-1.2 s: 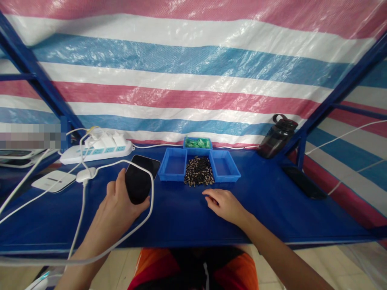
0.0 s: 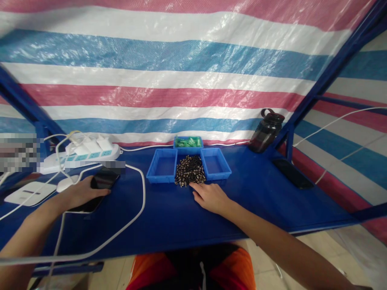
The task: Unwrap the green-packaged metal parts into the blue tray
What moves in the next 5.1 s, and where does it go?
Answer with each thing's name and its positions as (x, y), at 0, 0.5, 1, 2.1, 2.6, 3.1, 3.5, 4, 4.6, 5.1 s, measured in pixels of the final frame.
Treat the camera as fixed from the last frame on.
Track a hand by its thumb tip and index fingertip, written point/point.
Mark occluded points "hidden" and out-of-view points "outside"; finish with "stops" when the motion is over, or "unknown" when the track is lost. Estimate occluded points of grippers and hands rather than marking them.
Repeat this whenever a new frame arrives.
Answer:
left hand: (111, 188)/(104, 184) (163, 195)/(162, 194) (187, 195)/(186, 195) (188, 195)/(190, 192) (188, 195)/(188, 197) (189, 195)/(189, 195) (191, 196)/(194, 194) (190, 196)/(191, 195) (190, 196)/(190, 195) (190, 197)/(193, 193)
right hand: (195, 193)/(189, 184) (194, 192)/(192, 188) (196, 190)/(195, 191) (196, 190)/(196, 190) (195, 194)/(194, 192) (195, 192)/(193, 192) (194, 192)/(192, 196) stops

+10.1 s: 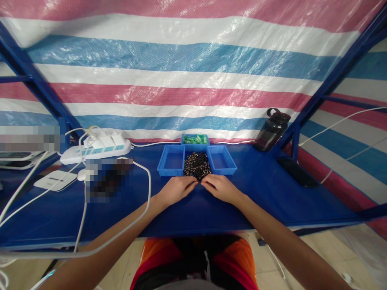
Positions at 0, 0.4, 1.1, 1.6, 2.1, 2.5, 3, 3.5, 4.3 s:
right hand: (203, 184)/(202, 185) (203, 184)/(200, 185) (201, 186)/(199, 186) (202, 185)/(200, 186) (202, 186)/(200, 186) (202, 184)/(201, 186) (203, 190)/(201, 188) (202, 187)/(203, 185) (202, 186)/(200, 177)

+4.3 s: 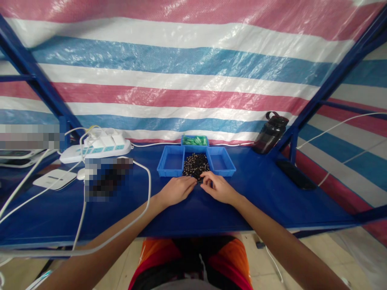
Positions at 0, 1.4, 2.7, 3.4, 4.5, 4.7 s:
small dark metal part: (200, 184) (219, 164) hidden hidden hidden hidden
left hand: (195, 185)/(195, 187) (191, 186)/(190, 186) (192, 186)/(193, 185) (192, 187)/(197, 182) (192, 185)/(195, 177) (192, 185)/(194, 182)
right hand: (202, 187)/(200, 179) (221, 168)/(216, 166) (200, 191)/(198, 188) (200, 193)/(196, 189) (201, 189)/(199, 189) (201, 190)/(199, 189)

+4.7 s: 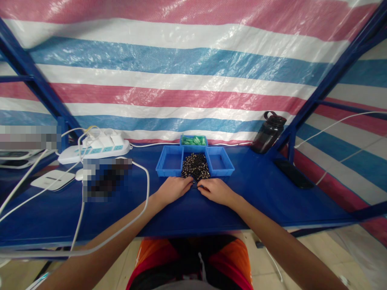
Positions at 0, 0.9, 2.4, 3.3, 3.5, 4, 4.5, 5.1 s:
left hand: (192, 185)/(193, 182) (195, 189)/(192, 189) (192, 184)/(187, 188) (191, 186)/(191, 185) (189, 185)/(185, 187) (190, 186)/(187, 188) (193, 190)/(194, 189) (193, 188)/(192, 188)

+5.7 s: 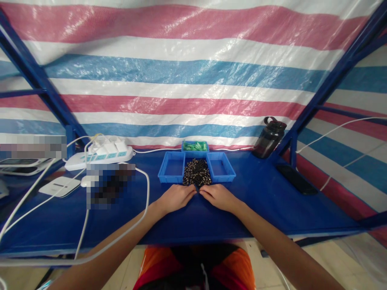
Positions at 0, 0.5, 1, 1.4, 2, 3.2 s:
left hand: (195, 193)/(193, 194) (195, 192)/(193, 194) (195, 194)/(197, 194) (196, 197)/(198, 197) (195, 199)/(196, 201) (196, 220)/(198, 211)

